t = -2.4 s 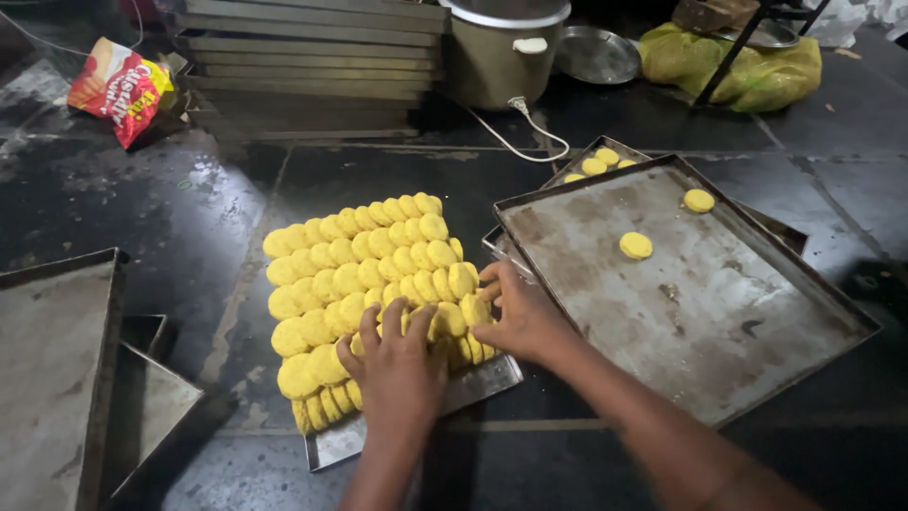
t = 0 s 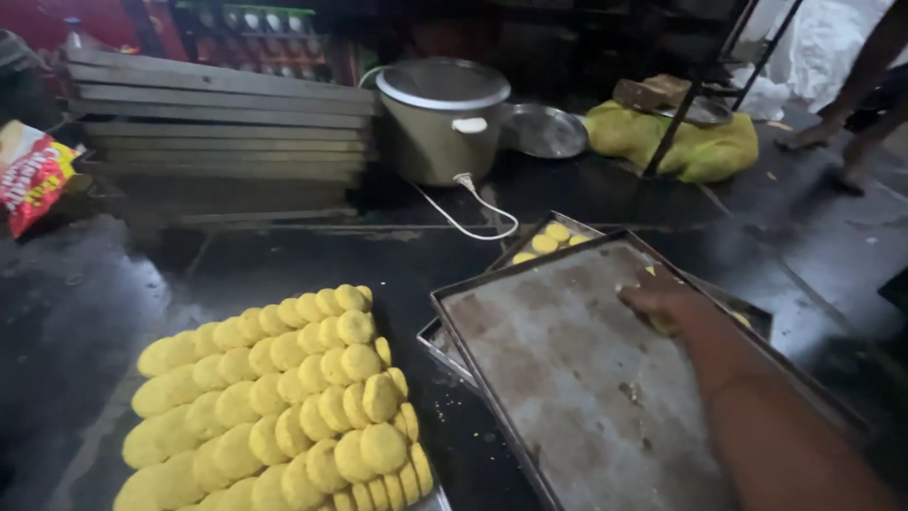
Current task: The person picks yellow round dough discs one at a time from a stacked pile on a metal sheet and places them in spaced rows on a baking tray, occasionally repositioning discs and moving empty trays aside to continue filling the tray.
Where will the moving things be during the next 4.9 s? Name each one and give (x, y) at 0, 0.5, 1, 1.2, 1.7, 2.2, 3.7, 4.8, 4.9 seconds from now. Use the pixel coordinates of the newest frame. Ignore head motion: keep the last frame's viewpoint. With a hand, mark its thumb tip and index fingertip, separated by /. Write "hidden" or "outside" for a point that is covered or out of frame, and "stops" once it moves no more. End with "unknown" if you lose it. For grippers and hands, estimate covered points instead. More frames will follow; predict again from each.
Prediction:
yellow dough disc: (651, 274) (640, 306) (569, 420) (578, 425) (577, 427) (560, 445) outside outside outside
yellow dough disc: (661, 324) (635, 338) (599, 463) (597, 457) hidden hidden (121, 398) outside outside
right hand: (618, 289)/(642, 264) (608, 341)/(632, 319) (598, 470)/(569, 431) (572, 458)/(569, 389) (578, 433)/(572, 388) (568, 461)/(552, 417) (192, 399)/(199, 344) outside outside

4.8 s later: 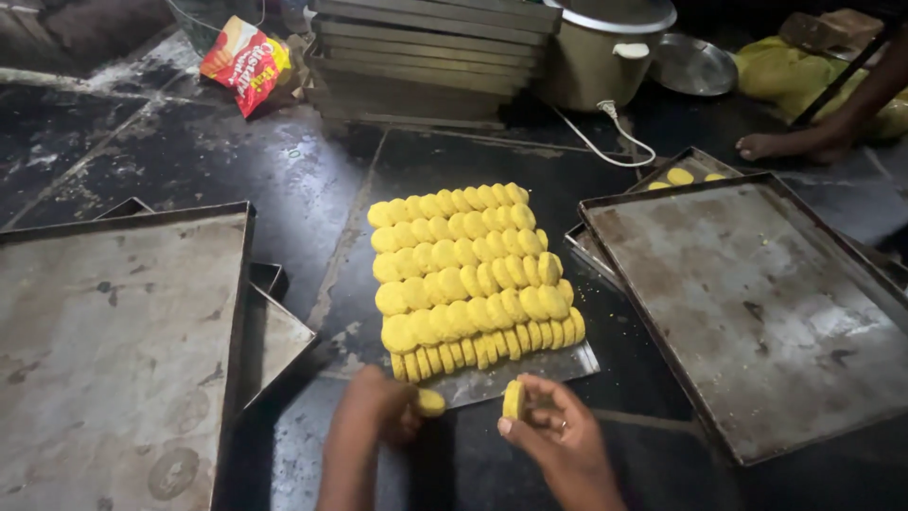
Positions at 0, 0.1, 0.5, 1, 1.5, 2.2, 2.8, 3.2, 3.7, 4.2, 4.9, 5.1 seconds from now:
yellow dough disc: (428, 402) (430, 402) (423, 407) (377, 260) (393, 210) stops
yellow dough disc: (512, 400) (514, 399) (513, 397) (510, 396) (512, 400) (509, 408) (507, 410) (501, 406) (510, 397) (524, 385) (385, 319) (380, 316)
left hand: (412, 396)/(408, 408) (407, 402)/(406, 413) (416, 382)/(408, 397) (365, 265)/(362, 246) (391, 209)/(375, 203) (394, 216)/(376, 210) (393, 215)/(373, 212) (398, 212)/(377, 207) (341, 274)/(363, 278) (452, 379)/(457, 373) (374, 321)/(389, 333) (373, 319)/(386, 333)
right hand: (506, 426)/(518, 384) (508, 425)/(519, 383) (507, 422)/(520, 377) (503, 419)/(518, 376) (508, 428)/(522, 377) (509, 431)/(519, 381) (512, 426)/(519, 380) (499, 430)/(509, 377) (501, 416)/(519, 377) (522, 402)/(534, 347) (403, 239)/(403, 208) (391, 225)/(405, 198)

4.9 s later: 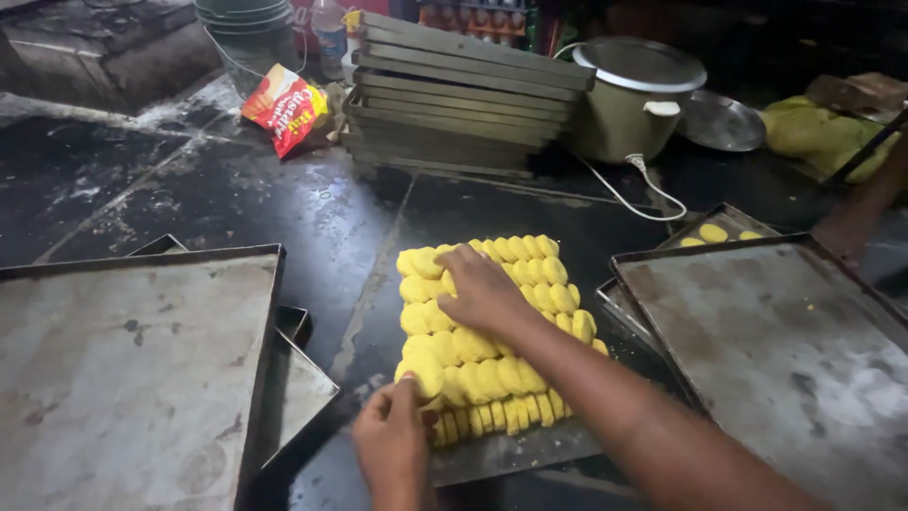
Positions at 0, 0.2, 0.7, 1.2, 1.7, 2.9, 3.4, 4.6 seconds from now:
yellow dough disc: (418, 376) (414, 373) (436, 384) (445, 380) (446, 377) (467, 297) (472, 254) (471, 258)
left hand: (408, 378)/(421, 391) (408, 376)/(419, 391) (430, 382)/(426, 386) (437, 378)/(431, 379) (439, 375)/(431, 376) (434, 368)/(422, 360) stops
right hand: (441, 292)/(442, 260) (427, 276)/(442, 249) (436, 286)/(435, 261) (441, 275)/(447, 253) (444, 274)/(450, 243) (470, 323)/(455, 283) (469, 270)/(472, 233) (477, 277)/(472, 243)

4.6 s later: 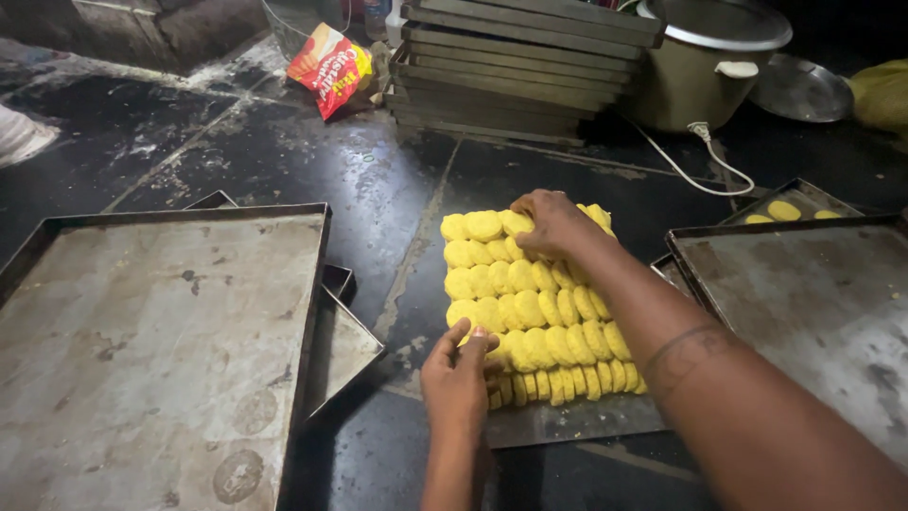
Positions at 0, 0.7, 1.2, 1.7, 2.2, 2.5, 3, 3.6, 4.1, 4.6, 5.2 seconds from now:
empty metal baking tray: (834, 334) (834, 334) (834, 334) (834, 334) (834, 334) outside outside (437, 179) (139, 262) (123, 331) (152, 324)
left hand: (479, 331)/(468, 321) (481, 333)/(477, 324) (511, 336)/(518, 341) (676, 454)/(670, 475) outside/(791, 494) (846, 495)/(796, 472) (814, 420)/(779, 397) (267, 359)/(258, 362) outside outside (445, 371)/(429, 329)
right hand: (523, 242)/(518, 207) (577, 259)/(582, 224) unknown

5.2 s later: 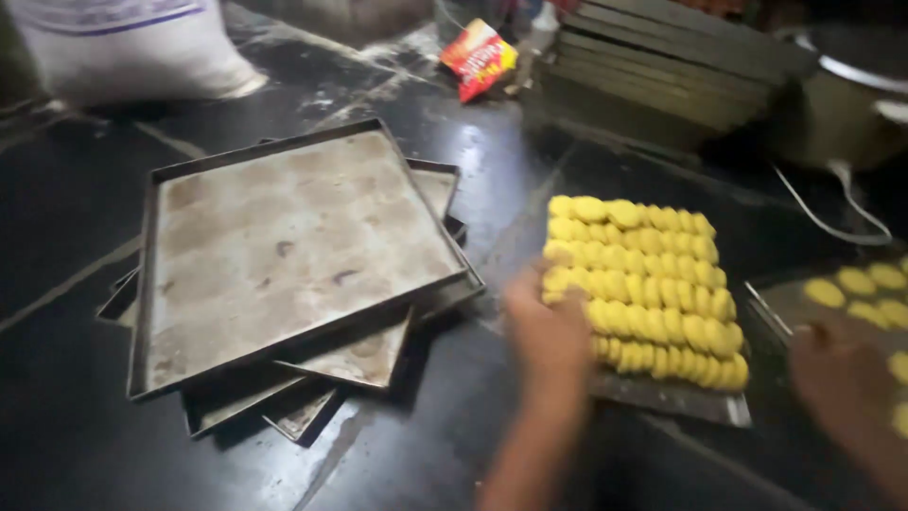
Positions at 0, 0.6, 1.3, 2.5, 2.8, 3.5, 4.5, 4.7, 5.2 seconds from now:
metal baking tray with spaced dough discs: (858, 348) outside outside stops
yellow dough disc: outside outside hidden (708, 284) (687, 234) (664, 228) stops
yellow dough disc: (880, 394) (880, 394) (844, 397) (702, 359) (703, 352) (708, 359) (656, 324) (698, 254) (698, 227)
left hand: (562, 298)/(554, 266) (747, 496)/(756, 477) (754, 495)/(758, 485) (693, 386)/(672, 377) (697, 380)/(677, 375) (710, 392)/(689, 382) (637, 345)/(627, 350) (644, 343)/(623, 334) (660, 351)/(645, 347)
right hand: (792, 328)/(795, 333) (837, 454)/(849, 459) (826, 410)/(841, 392) (690, 309)/(699, 270) (683, 257)/(689, 220) (658, 243)/(666, 215) (664, 361)/(619, 332) (692, 291)/(666, 256) (697, 253)/(687, 219)

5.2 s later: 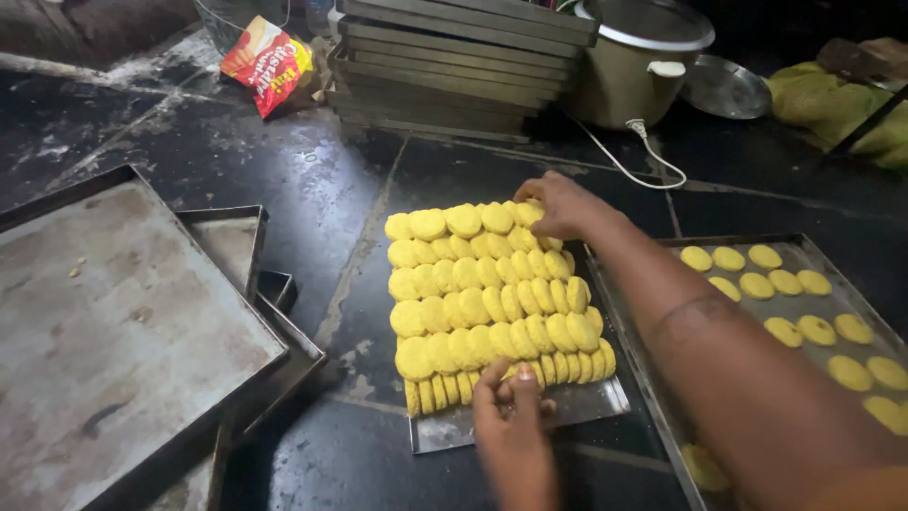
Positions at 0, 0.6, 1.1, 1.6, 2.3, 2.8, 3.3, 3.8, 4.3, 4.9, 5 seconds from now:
yellow dough disc: (664, 263) (664, 263) (659, 259) (638, 298) (580, 409) (576, 486) (570, 493) (562, 492) (562, 460) (559, 423) (550, 405)
yellow dough disc: (656, 298) (656, 298) (656, 298) (644, 309) (544, 382) (439, 289) (435, 248) stops
left hand: (524, 370)/(510, 361) (531, 375)/(518, 363) (534, 374)/(518, 361) (540, 375)/(521, 361) (548, 373)/(523, 367) (439, 286)/(428, 285) (416, 246)/(395, 251) (419, 254)/(404, 260) (446, 266)/(420, 259) (493, 376)/(458, 351) (498, 381)/(464, 352)
right hand: (536, 235)/(519, 200) (574, 225)/(568, 187) (646, 275)/(663, 245) (644, 331)/(635, 291) (555, 416)/(542, 357) (569, 447)/(593, 396) (567, 447)/(584, 402) (561, 449)/(575, 404) (571, 477)/(562, 423) (556, 453)/(565, 395) (551, 431)/(562, 378)

